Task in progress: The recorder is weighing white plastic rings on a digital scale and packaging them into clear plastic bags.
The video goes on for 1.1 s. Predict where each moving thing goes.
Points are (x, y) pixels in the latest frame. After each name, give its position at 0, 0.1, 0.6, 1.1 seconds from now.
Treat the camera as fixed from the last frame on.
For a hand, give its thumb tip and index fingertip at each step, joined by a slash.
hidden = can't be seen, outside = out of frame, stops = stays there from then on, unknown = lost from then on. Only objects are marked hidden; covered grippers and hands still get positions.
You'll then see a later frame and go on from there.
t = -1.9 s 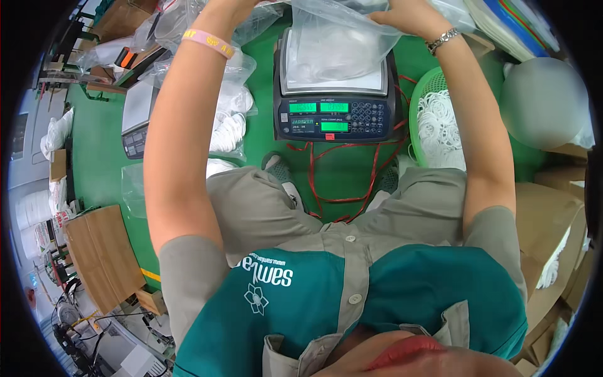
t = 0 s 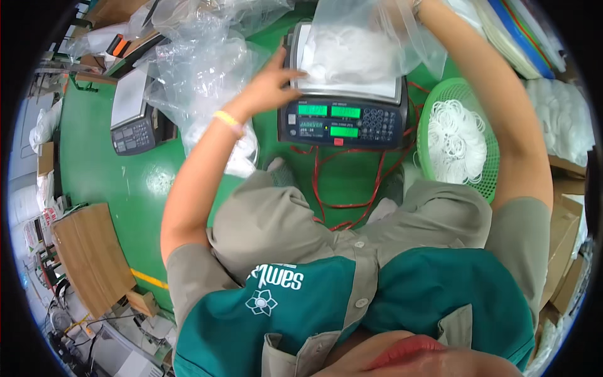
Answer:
clear plastic bag of white rings: (363, 45) (332, 49) (357, 62) (339, 53)
bundle of white rings: hidden hidden (325, 54) (335, 9)
left hand: (279, 99)/(285, 79) (296, 110)/(303, 91) (314, 98)/(314, 71) (313, 72)/(312, 56)
right hand: (363, 31)/(358, 25) (351, 51)/(351, 44) (352, 75)/(343, 57) (377, 4)/outside

